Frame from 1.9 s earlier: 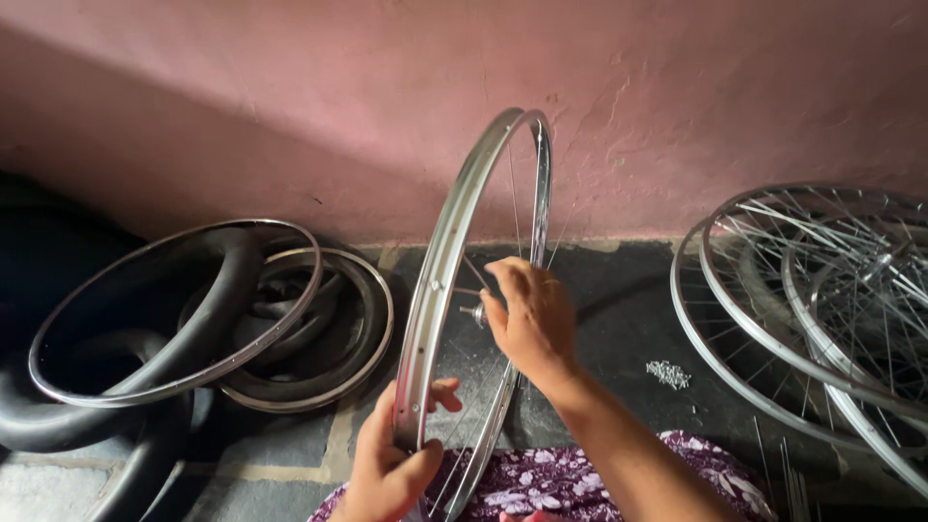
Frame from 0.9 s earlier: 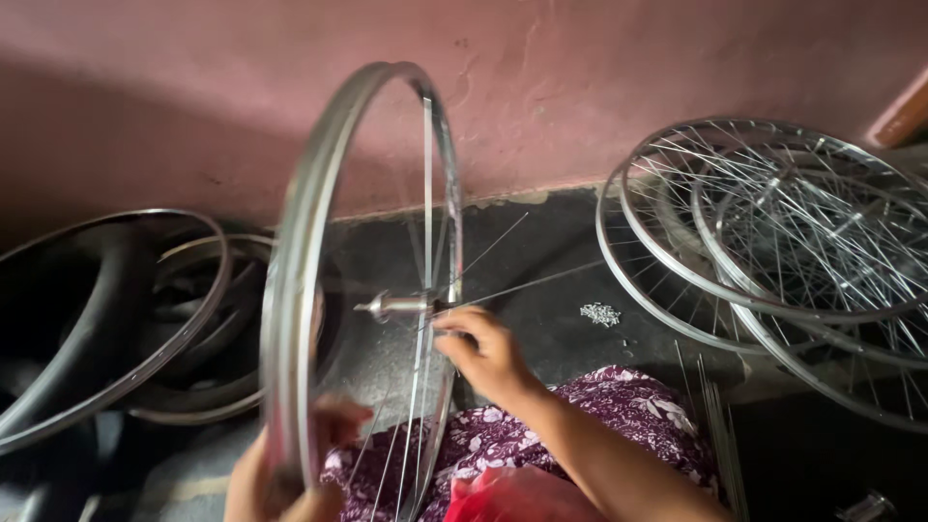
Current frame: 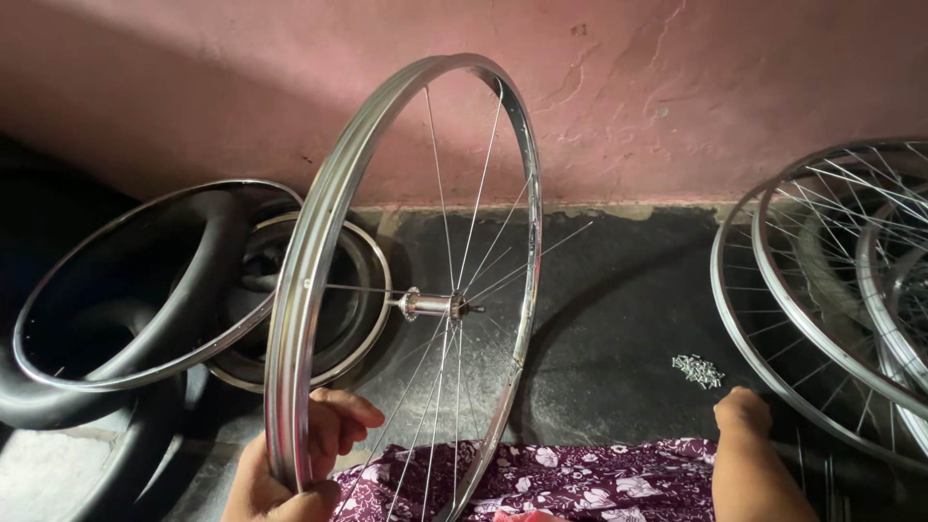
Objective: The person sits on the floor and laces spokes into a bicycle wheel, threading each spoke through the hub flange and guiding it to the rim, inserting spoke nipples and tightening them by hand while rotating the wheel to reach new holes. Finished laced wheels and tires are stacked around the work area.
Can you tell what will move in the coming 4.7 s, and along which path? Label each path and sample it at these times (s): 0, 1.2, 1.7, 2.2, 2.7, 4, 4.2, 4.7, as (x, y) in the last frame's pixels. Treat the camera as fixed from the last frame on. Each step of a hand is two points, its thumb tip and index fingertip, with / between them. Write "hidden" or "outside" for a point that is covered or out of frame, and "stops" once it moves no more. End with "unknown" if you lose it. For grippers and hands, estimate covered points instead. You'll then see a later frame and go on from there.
partly laced silver bicycle wheel: (410, 300) (520, 348) (553, 341) (542, 343) (544, 377) (524, 388) (518, 387) (516, 388)
small metal spoke nipple: hidden hidden (667, 477) hidden hidden outside outside outside
left hand: (326, 498)/(313, 465) outside/(634, 500) (607, 494)/(619, 465) (606, 504)/(610, 502) (623, 491)/(632, 490) (611, 493)/(616, 492) (599, 490)/(611, 486) (596, 493)/(611, 488)
right hand: (707, 399)/(732, 396) outside outside outside outside outside outside outside

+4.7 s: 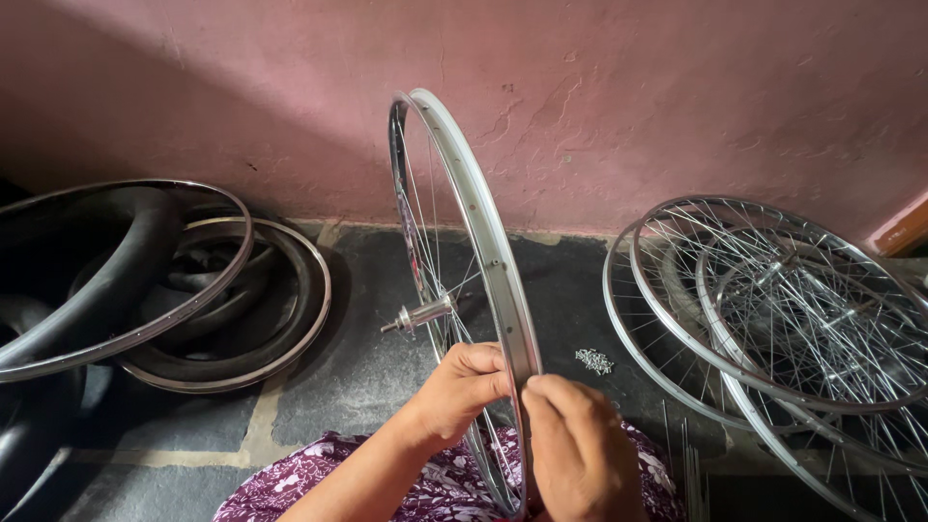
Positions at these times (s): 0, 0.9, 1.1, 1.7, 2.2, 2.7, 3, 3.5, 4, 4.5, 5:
partly laced silver bicycle wheel: (464, 304) (474, 302) (473, 302) (470, 303) (467, 305) (464, 303) (460, 303) (464, 303) (468, 302) (408, 288) (390, 273)
left hand: (518, 383)/(528, 382) (533, 378)/(539, 377) (534, 377)/(540, 378) (528, 377)/(532, 376) (523, 379)/(534, 382) (513, 382)/(529, 373) (512, 377)/(526, 387) (511, 373)/(524, 393) (516, 367)/(532, 382) (394, 398)/(396, 332) (291, 372)/(309, 313)
right hand: (530, 402)/(531, 386) (550, 382)/(552, 370) (548, 385)/(553, 372) (544, 399)/(538, 383) (555, 415)/(541, 383) (518, 472)/(582, 418) (508, 472)/(564, 420) (506, 472)/(556, 415) (503, 473)/(543, 413) (449, 413)/(468, 354) (439, 359)/(420, 341)

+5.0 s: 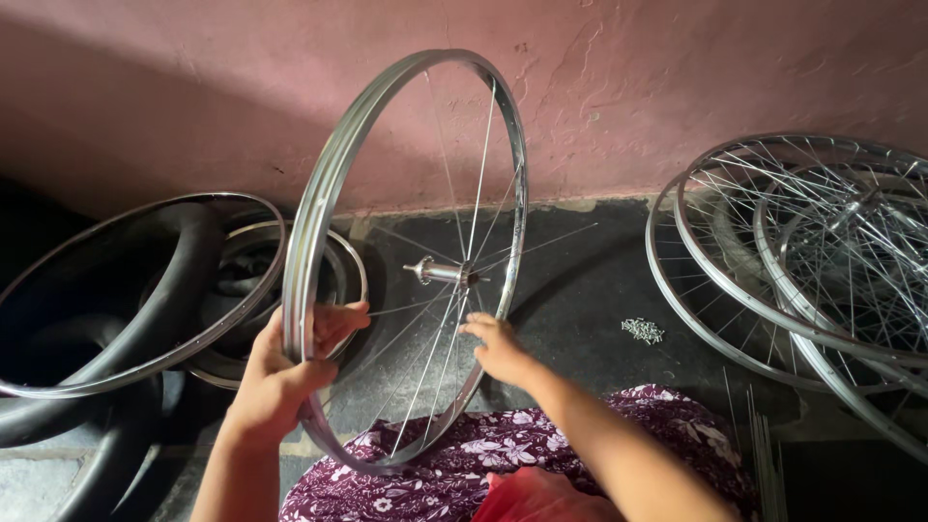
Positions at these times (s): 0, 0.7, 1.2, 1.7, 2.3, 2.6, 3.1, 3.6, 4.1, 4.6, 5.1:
partly laced silver bicycle wheel: (413, 265) (439, 276) (456, 283) (451, 278) (424, 299) (390, 287) (385, 279) (419, 260) (451, 258) (416, 282) (440, 235)
small metal spoke nipple: hidden hidden hidden hidden hidden hidden hidden (661, 339) (615, 354) (562, 371) hidden
left hand: (326, 374)/(337, 315) (379, 411)/(393, 344) (407, 428)/(426, 362) (428, 450)/(422, 418) (370, 401)/(395, 354) (339, 449)/(350, 427) (310, 415)/(335, 407) (351, 388)/(381, 375) (448, 367)/(456, 328) (401, 384)/(404, 350) (412, 236)/(418, 215)
right hand: (479, 344)/(458, 326) (444, 288)/(426, 268) (463, 272)/(479, 276) (463, 266)/(459, 260) (456, 341)/(449, 318) (577, 327)/(574, 322) (656, 332)/(666, 326) (659, 332)/(662, 323) (616, 331)/(611, 330) (551, 371)/(546, 361) (485, 394)/(479, 394)

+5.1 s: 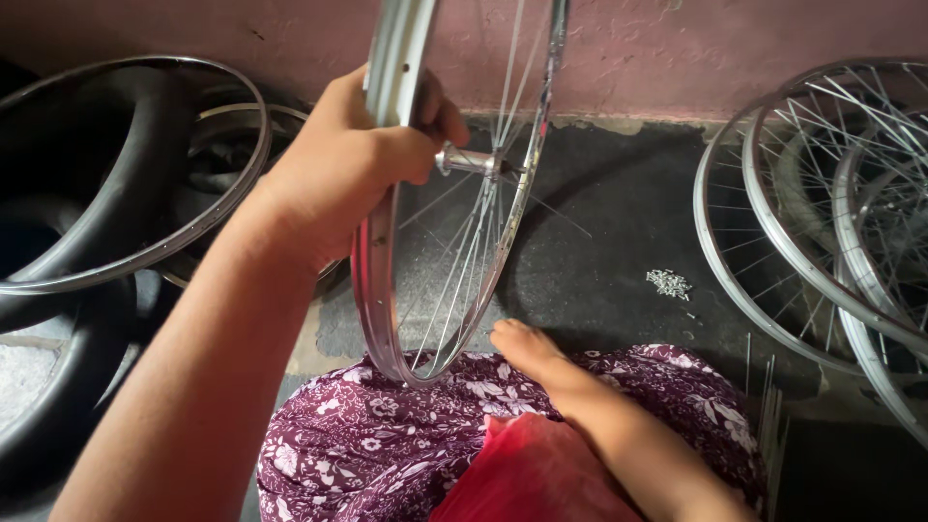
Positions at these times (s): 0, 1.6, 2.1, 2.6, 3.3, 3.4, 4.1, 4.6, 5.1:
partly laced silver bicycle wheel: (464, 162) (532, 216) (549, 242) (531, 230) (536, 256) (539, 253) (539, 245) (535, 241) (537, 236)
left hand: (423, 159)/(435, 129) (585, 343)/(596, 336) (610, 341)/(616, 345) (602, 340)/(610, 342) (598, 333)/(609, 326) (597, 326)/(607, 320) (606, 320)/(611, 325) (604, 320)/(611, 327) (606, 323)/(619, 321)

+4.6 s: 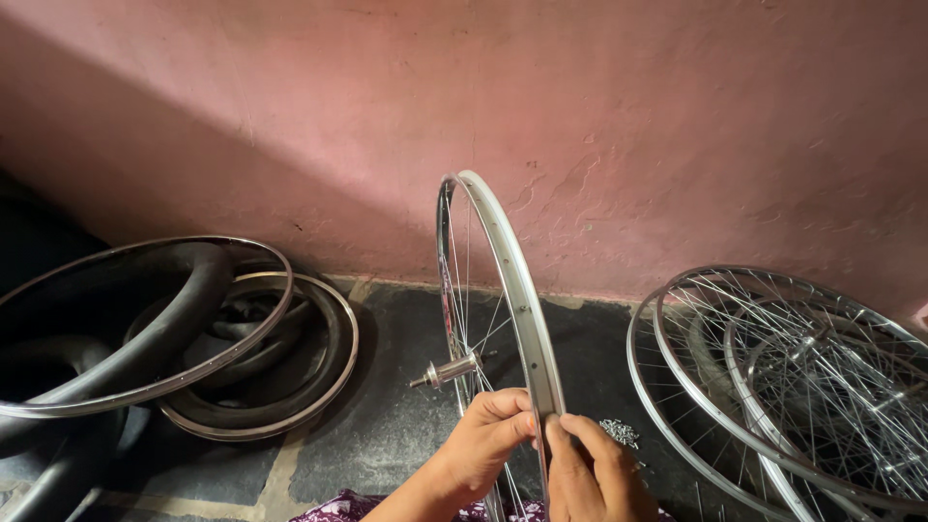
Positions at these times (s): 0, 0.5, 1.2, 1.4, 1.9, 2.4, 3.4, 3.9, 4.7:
partly laced silver bicycle wheel: (490, 360) (492, 357) (493, 364) (493, 362) (494, 362) (493, 362) (434, 346) (431, 343) (444, 338)
left hand: (540, 419)/(546, 426) (540, 419)/(551, 421) (536, 428)/(552, 412) (539, 423)/(553, 423) (537, 418)/(553, 427) (536, 421)/(552, 428) (356, 428)/(384, 360) (329, 411)/(362, 357) (368, 401)/(398, 349)
right hand: (555, 446)/(552, 423) (552, 448)/(552, 428) (558, 460)/(558, 436) (564, 475)/(587, 444) (572, 500)/(599, 464) (568, 503)/(596, 468) (525, 370)/(545, 365) (515, 339)/(516, 344) (456, 401)/(455, 389)

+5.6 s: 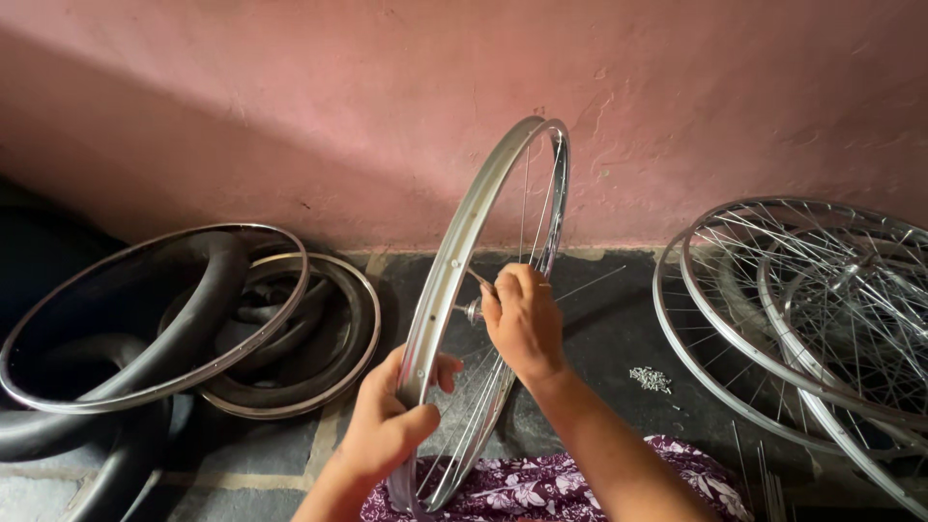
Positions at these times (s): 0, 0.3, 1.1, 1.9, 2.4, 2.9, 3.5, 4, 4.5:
partly laced silver bicycle wheel: (478, 310) (482, 308) (458, 331) (467, 292) (477, 292) (524, 307) (541, 318) (530, 321) (527, 321)
left hand: (427, 415)/(448, 362) (432, 443)/(446, 392) (391, 462)/(417, 410) (382, 403)/(411, 351) (415, 393)/(441, 342) (573, 375)/(561, 346) (591, 390)/(598, 387) (580, 405)/(584, 411) (570, 404)/(577, 410)
right hand: (486, 290)/(499, 283) (480, 302)/(485, 281) (499, 374)/(492, 363) (662, 405)/(672, 397) (666, 379)/(670, 378) (589, 460)/(577, 456) (568, 502)/(572, 505) (564, 519)/(563, 511) (564, 515)/(563, 508)

